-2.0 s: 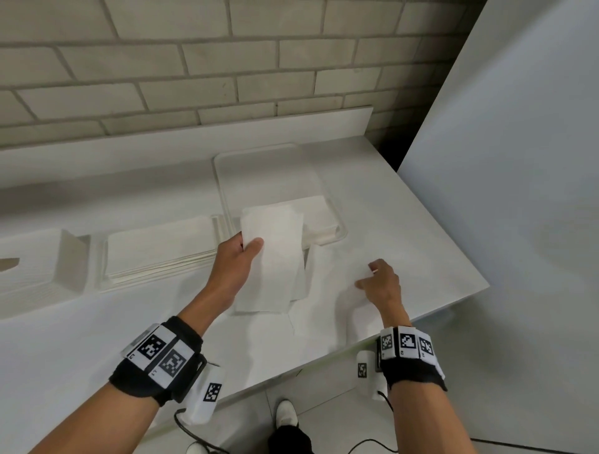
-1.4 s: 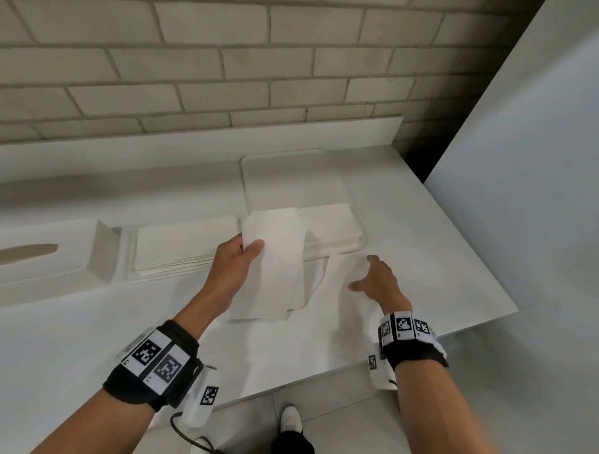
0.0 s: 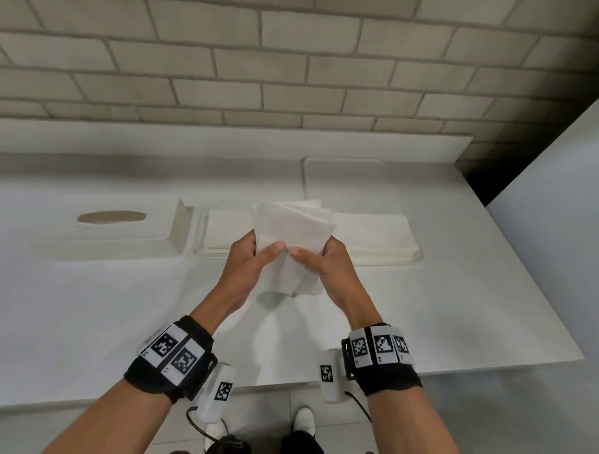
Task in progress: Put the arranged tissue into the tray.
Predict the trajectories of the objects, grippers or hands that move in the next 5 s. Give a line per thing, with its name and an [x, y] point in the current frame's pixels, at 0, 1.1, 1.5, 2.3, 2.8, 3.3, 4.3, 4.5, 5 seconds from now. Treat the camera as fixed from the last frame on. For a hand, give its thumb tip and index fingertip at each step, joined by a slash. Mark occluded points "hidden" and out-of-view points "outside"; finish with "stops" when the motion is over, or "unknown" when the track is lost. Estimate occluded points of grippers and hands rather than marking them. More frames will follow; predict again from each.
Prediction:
thin bunch of white tissues: [291, 245] [263, 269] [268, 256] [251, 270] [251, 277] [250, 236] [240, 224] stops
left hand: [284, 242]/[283, 231] [261, 256]/[257, 243] [236, 257]/[239, 247] [222, 273]/[222, 257] [215, 282]/[216, 270] [210, 238]/[208, 231] [223, 212]/[210, 198] [294, 204]/[291, 192] [331, 233]/[331, 234]
right hand: [292, 249]/[295, 234] [277, 252]/[277, 239] [301, 243]/[297, 237] [278, 275]/[277, 263] [283, 280]/[280, 273] [293, 238]/[296, 225] [305, 211]/[311, 204] [371, 198]/[369, 193] [391, 235]/[405, 226]

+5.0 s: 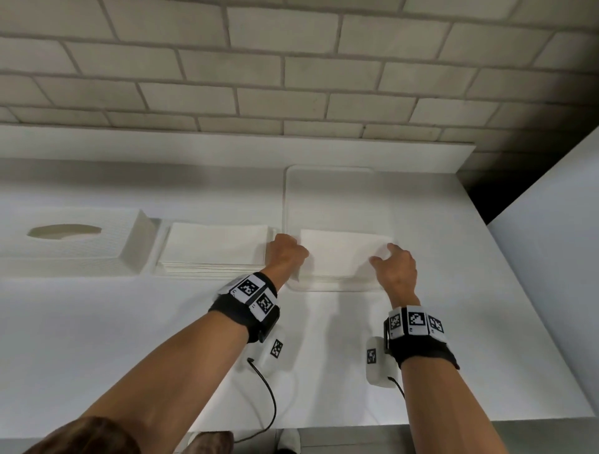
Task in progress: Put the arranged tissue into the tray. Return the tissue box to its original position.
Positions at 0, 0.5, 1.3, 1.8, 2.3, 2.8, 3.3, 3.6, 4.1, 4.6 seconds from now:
thick stack of white tissues: [343, 255] [350, 252] [279, 234] [170, 289] [166, 311] [174, 315] [175, 313] [173, 317] [170, 226] [179, 237]
left hand: [303, 254]/[302, 256] [334, 243]/[322, 246] [242, 222]/[247, 213] [142, 281]/[156, 267] [140, 316]/[139, 287] [145, 321]/[146, 294] [145, 319]/[141, 292] [141, 307]/[141, 285] [152, 208]/[162, 208] [158, 217]/[161, 219]
right hand: [372, 257]/[390, 246] [373, 259]/[389, 246] [378, 214]/[330, 237] [223, 267]/[224, 272] [232, 317]/[234, 292] [233, 328]/[230, 302] [236, 327]/[235, 308] [233, 323]/[238, 304] [218, 237]/[225, 242] [220, 250]/[227, 260]

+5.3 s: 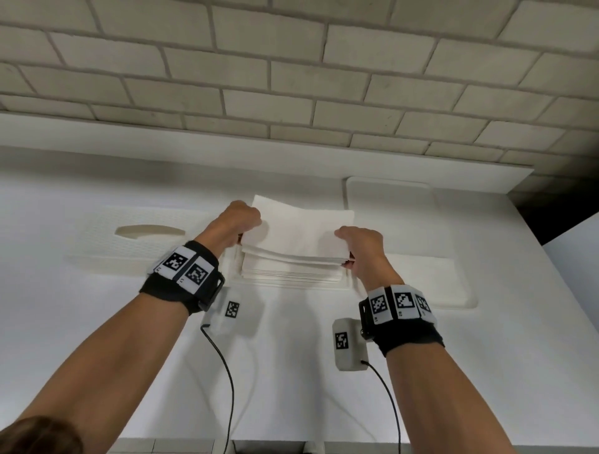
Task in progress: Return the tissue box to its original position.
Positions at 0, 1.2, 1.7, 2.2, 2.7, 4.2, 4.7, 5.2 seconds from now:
thick stack of white tissues: [298, 231] [297, 246] stops
stack of white tissues: [426, 279] [426, 279] [426, 279] [426, 279] [416, 278] [328, 270] [274, 312] [280, 316]
left hand: [256, 224]/[249, 220] [256, 239]/[254, 240] [254, 242]/[250, 246] [274, 215]/[268, 204] [379, 263]/[377, 264] [290, 249]/[295, 246] [237, 311]/[237, 290] [234, 317]/[234, 296]
right hand: [331, 233]/[340, 238] [330, 242]/[342, 250] [341, 247]/[345, 252] [379, 241]/[378, 248] [451, 273]/[443, 268] [363, 265]/[352, 260] [307, 316]/[305, 300] [315, 325]/[313, 308]

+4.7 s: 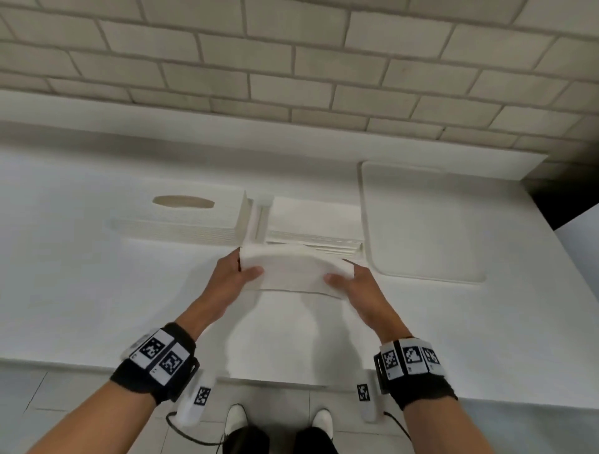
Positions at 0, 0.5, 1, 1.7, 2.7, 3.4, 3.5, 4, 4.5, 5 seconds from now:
stack of white tissues: [296, 271] [300, 276] [300, 273] [326, 202] [307, 215] [307, 215] [307, 215] [307, 215] hidden hidden
white tissue box cover with oval slot: [183, 212] [183, 212] [183, 212] [183, 212] [183, 212] [193, 214] [192, 212] [272, 156] [320, 209] [312, 223]
left hand: [261, 270]/[262, 252] [258, 276]/[259, 258] [254, 274]/[254, 258] [284, 197]/[275, 189] [255, 186]/[250, 181] [139, 201]/[129, 206] [138, 204]/[131, 209] [207, 150]/[206, 153] [272, 197]/[266, 199] [272, 213]/[259, 214]
right hand: [325, 277]/[323, 264] [332, 286]/[330, 272] [340, 288]/[335, 280] [366, 206]/[367, 200] [379, 195]/[375, 194] [231, 207]/[244, 212] [231, 205]/[241, 211] [329, 159]/[334, 152] [372, 214]/[367, 207] [363, 228]/[356, 222]

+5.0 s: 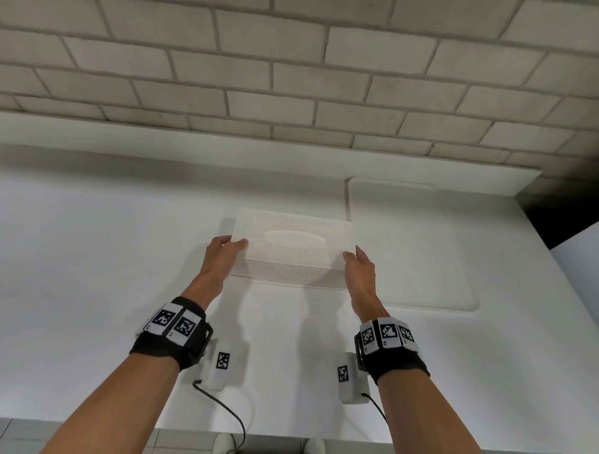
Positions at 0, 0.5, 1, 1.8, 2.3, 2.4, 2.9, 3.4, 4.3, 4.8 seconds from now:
white tissue box cover with oval slot: [293, 248] [287, 263] [282, 274] [281, 273] [285, 270] [285, 270] [285, 270] [285, 270] [281, 273] [283, 259]
left hand: [248, 240]/[236, 239] [233, 257]/[226, 254] [224, 275]/[218, 265] [230, 235]/[232, 246] [275, 260]/[281, 258] [283, 268]/[286, 260] [284, 267]/[281, 258] [277, 267]/[277, 262] [214, 238]/[229, 254] [218, 221]/[229, 238]
right hand: [346, 255]/[340, 248] [344, 273]/[340, 266] [338, 286]/[333, 279] [342, 247]/[334, 264] [300, 267]/[294, 265] [297, 269]/[290, 264] [297, 263]/[292, 260] [289, 261]/[287, 265] [355, 252]/[345, 259] [352, 238]/[343, 246]

